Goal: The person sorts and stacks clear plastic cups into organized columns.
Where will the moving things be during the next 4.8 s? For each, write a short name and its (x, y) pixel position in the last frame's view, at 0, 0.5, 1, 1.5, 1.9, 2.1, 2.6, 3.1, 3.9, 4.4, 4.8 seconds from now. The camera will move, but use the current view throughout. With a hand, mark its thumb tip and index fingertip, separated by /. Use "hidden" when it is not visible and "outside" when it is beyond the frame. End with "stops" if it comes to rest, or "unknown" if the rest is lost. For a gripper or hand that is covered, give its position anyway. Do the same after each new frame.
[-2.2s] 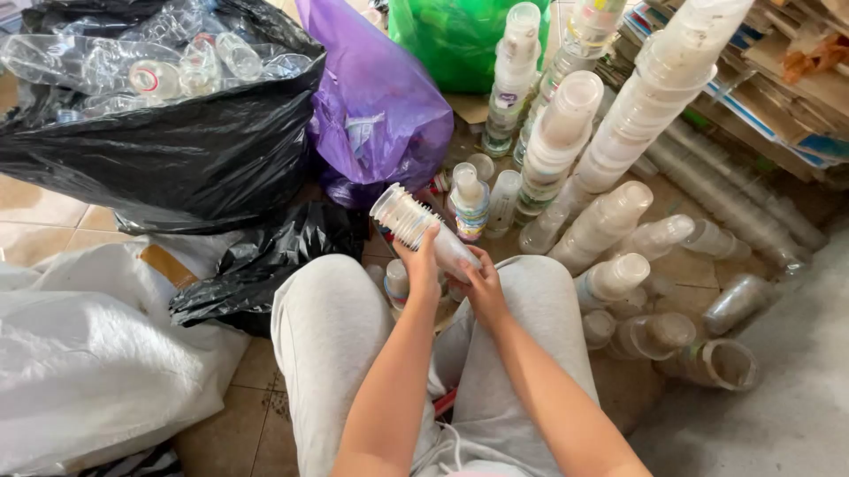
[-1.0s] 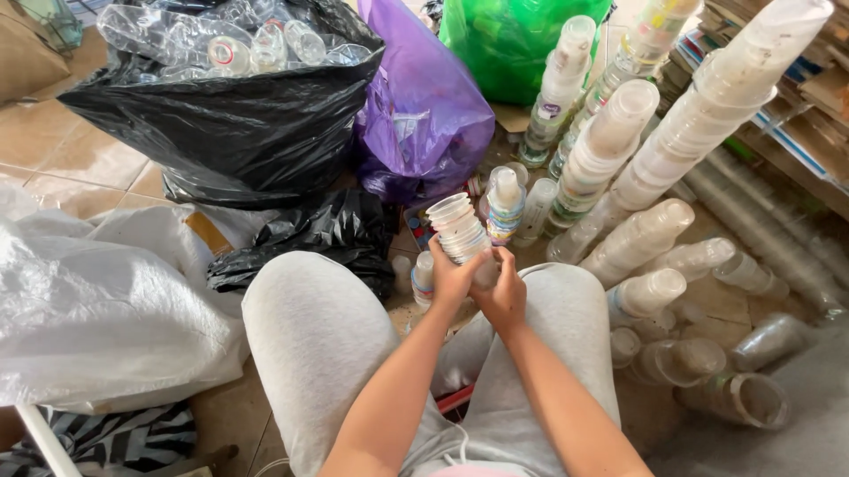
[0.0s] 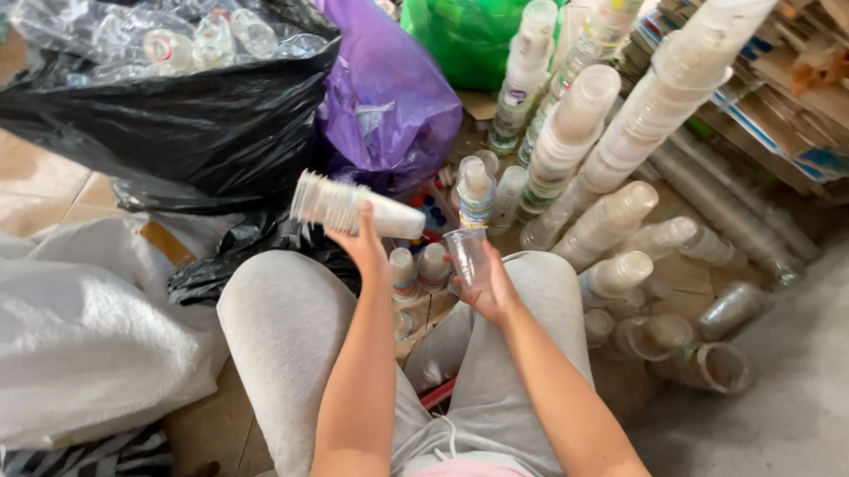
handful of nested clear plastic cups: (358, 209) (366, 209) (391, 215) (426, 219) (430, 223) (431, 223) (436, 228) (365, 206) (391, 210) (397, 215) (409, 214)
clear plastic cup: (468, 260) (692, 263) (626, 274) (621, 270) (621, 270) (621, 270) (621, 270) (621, 270) (621, 270) hidden hidden
clear plastic cup: hidden hidden hidden hidden hidden hidden hidden (443, 267) (700, 278) (615, 276) (608, 268)
left hand: (368, 198)/(321, 213) (375, 204)/(338, 208) (402, 201)/(367, 213) (452, 224)/(413, 213) (462, 232)/(416, 206) (461, 230)/(417, 205) (462, 240)/(420, 209) (396, 205)/(338, 198) (412, 215)/(370, 201) (428, 213)/(374, 204) (434, 219)/(391, 206)
right hand: (487, 243)/(467, 241) (698, 266)/(732, 244) (604, 270)/(635, 247) (432, 259)/(454, 221) (427, 269)/(459, 231) (427, 271)/(459, 229) (428, 275)/(461, 238) (432, 284)/(473, 244) (699, 288)/(728, 263) (608, 277)/(615, 261) (582, 255)/(610, 219)

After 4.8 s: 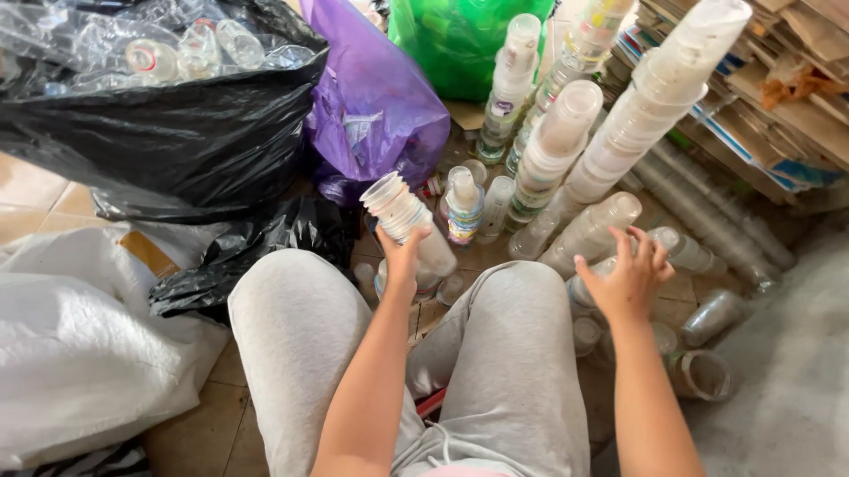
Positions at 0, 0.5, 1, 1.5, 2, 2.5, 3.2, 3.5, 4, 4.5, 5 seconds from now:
handful of nested clear plastic cups: (409, 223) (436, 234) (438, 235) (448, 237) (395, 219) (360, 222) (360, 224) (391, 223) (435, 228) (461, 228) (457, 235)
clear plastic cup: hidden hidden hidden hidden (437, 278) (461, 272) (494, 244) (688, 254) (601, 277) (616, 283) (616, 283)
left hand: (434, 228)/(390, 214) (463, 247)/(427, 217) (457, 246)/(425, 216) (472, 255)/(440, 223) (421, 226)/(377, 207) (386, 221)/(336, 225) (382, 218)/(333, 227) (396, 225)/(384, 217) (451, 231)/(422, 214) (478, 246)/(451, 213) (463, 238)/(452, 226)
right hand: (581, 265)/(609, 229) (420, 289)/(456, 245) (427, 294)/(463, 242) (430, 280)/(469, 248) (416, 294)/(454, 256) (451, 265)/(473, 254) (505, 262)/(516, 238) (669, 269)/(714, 232) (584, 266)/(633, 231) (440, 281)/(478, 239) (442, 292)/(469, 249)

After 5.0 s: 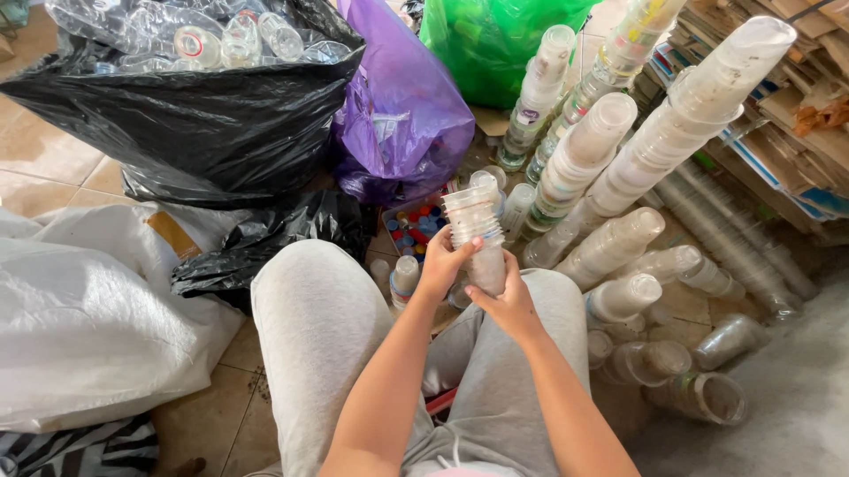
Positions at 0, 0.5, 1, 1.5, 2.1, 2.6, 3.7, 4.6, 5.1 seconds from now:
handful of nested clear plastic cups: (479, 236) (476, 226) (479, 227) (475, 227) (426, 208) (415, 211) (415, 212) (480, 227) (418, 202)
clear plastic cup: hidden hidden hidden hidden (500, 275) (561, 275) (623, 298) (652, 292) (652, 292)
left hand: (486, 240)/(474, 227) (490, 241)/(467, 215) (496, 247)/(466, 208) (504, 250)/(467, 211) (442, 203)/(401, 186) (427, 196)/(382, 200) (428, 205)/(392, 196) (489, 249)/(463, 209) (411, 197)/(388, 189)
right hand: (460, 292)/(489, 251) (470, 277)/(515, 224) (466, 268)/(499, 221) (475, 258)/(492, 223) (506, 278)/(514, 236) (612, 268)/(562, 248) (593, 278)/(625, 257) (476, 265)/(510, 216) (484, 286)/(525, 238)

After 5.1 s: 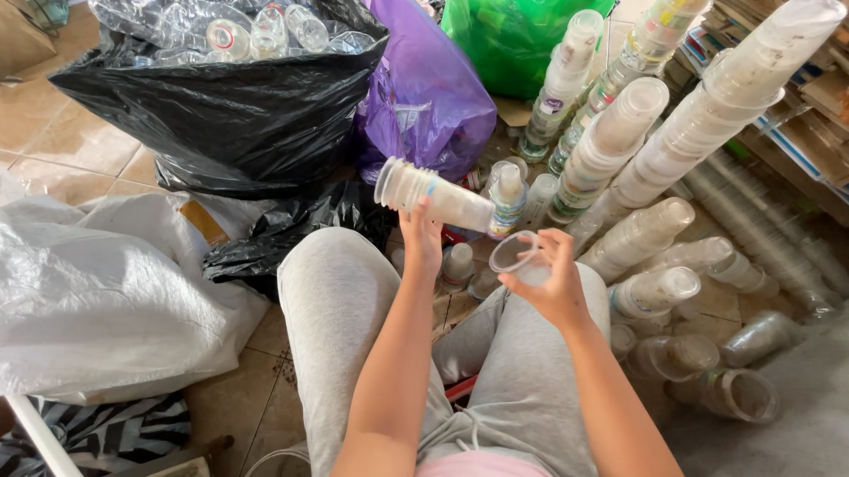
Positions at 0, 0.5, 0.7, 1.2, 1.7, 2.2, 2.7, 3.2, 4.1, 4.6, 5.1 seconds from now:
handful of nested clear plastic cups: (434, 197) (446, 201) (447, 201) (462, 208) (489, 221) (491, 220) (484, 221) (503, 234) (434, 200) (434, 201) (441, 205)
clear plastic cup: (524, 260) (673, 281) (688, 287) (674, 282) (675, 283) (675, 283) (675, 283) (675, 283) (675, 283) hidden hidden
clear plastic cup: hidden hidden hidden hidden hidden hidden hidden (513, 270) (511, 281) (703, 279) (672, 281)
left hand: (427, 192)/(404, 185) (434, 205)/(429, 185) (441, 197)/(412, 193) (461, 204)/(430, 196) (499, 234)/(478, 204) (506, 236)/(486, 206) (502, 229)/(478, 212) (516, 236)/(501, 220) (435, 193)/(423, 192) (430, 199)/(425, 191) (446, 200)/(427, 188)
right hand: (499, 281)/(540, 233) (693, 277)/(705, 246) (648, 284)/(645, 278) (631, 274)/(621, 262) (487, 258)/(510, 208) (489, 242)/(518, 206) (481, 248)/(511, 221) (514, 229)/(513, 214) (510, 261)/(506, 234) (712, 305)/(738, 265) (639, 277)/(631, 268)

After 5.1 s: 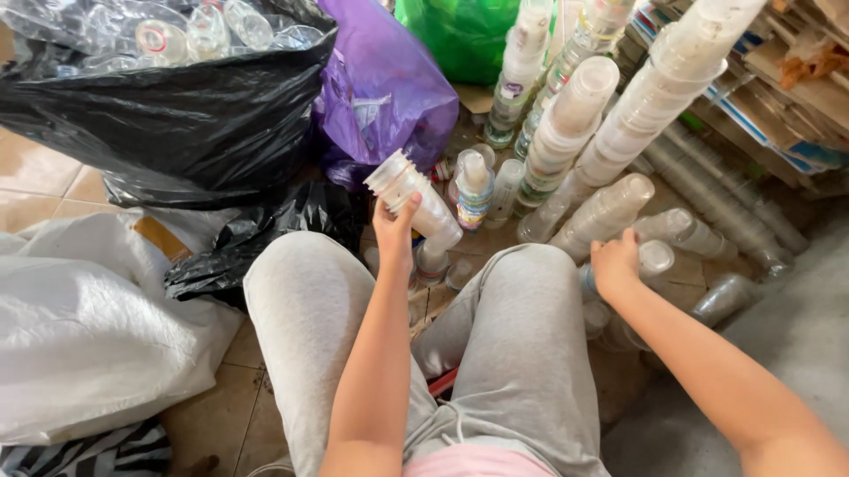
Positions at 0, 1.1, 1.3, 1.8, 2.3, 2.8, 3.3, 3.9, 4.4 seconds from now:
handful of nested clear plastic cups: (414, 200) (476, 219) (478, 219) (477, 222) (474, 223) (424, 200) (427, 205) stops
clear plastic cup: hidden hidden hidden hidden hidden (622, 270) (640, 254) (632, 252) (642, 249)
left hand: (418, 195)/(398, 184) (485, 221)/(470, 207) (491, 231)/(477, 212) (500, 230)/(482, 211) (498, 222)/(478, 213) (418, 193)/(409, 195) (411, 198)/(419, 201) (416, 194)/(425, 193) (411, 197)/(417, 197)
right hand: (614, 258)/(607, 250) (478, 264)/(501, 204) (481, 240)/(505, 209) (486, 238)/(501, 208) (473, 250)/(499, 212) (606, 263)/(633, 240) (639, 239)/(648, 240) (630, 242)/(637, 240) (633, 243)/(659, 225)

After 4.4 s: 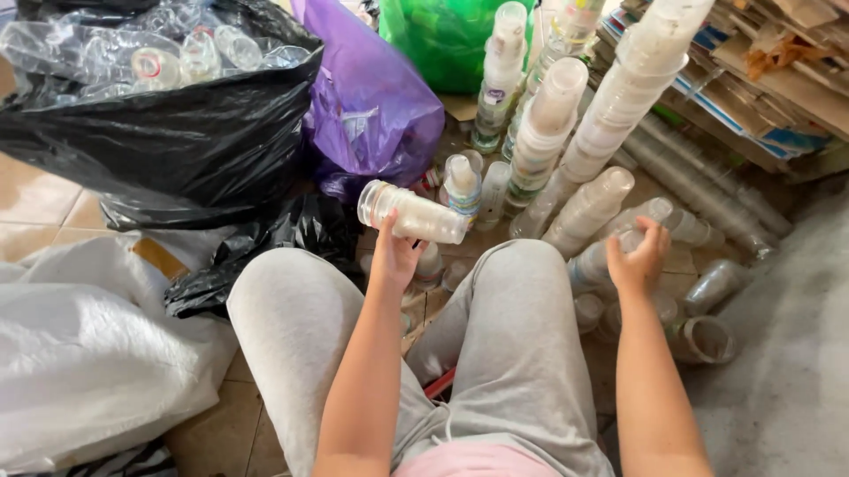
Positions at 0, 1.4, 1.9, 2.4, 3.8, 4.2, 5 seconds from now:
handful of nested clear plastic cups: (413, 215) (463, 240) (462, 235) (436, 233) (426, 234) (417, 237) (418, 228)
clear plastic cup: (621, 246) (614, 279) (614, 279) hidden hidden hidden hidden
short column of upturned cups with blue print: (597, 262) (597, 262) (597, 262) (614, 265) (600, 225) (592, 232) (614, 231)
left hand: (392, 210)/(400, 209) (465, 233)/(454, 227) (463, 230)/(451, 224) (433, 228)/(423, 230) (417, 229)/(406, 240) (409, 232)/(403, 235) (407, 223)/(407, 228)
right hand: (612, 241)/(635, 222) (468, 271)/(492, 234) (636, 312)/(685, 312) (601, 271)/(641, 255) (594, 245)/(627, 245) (578, 254)/(610, 252) (597, 253)/(646, 249)

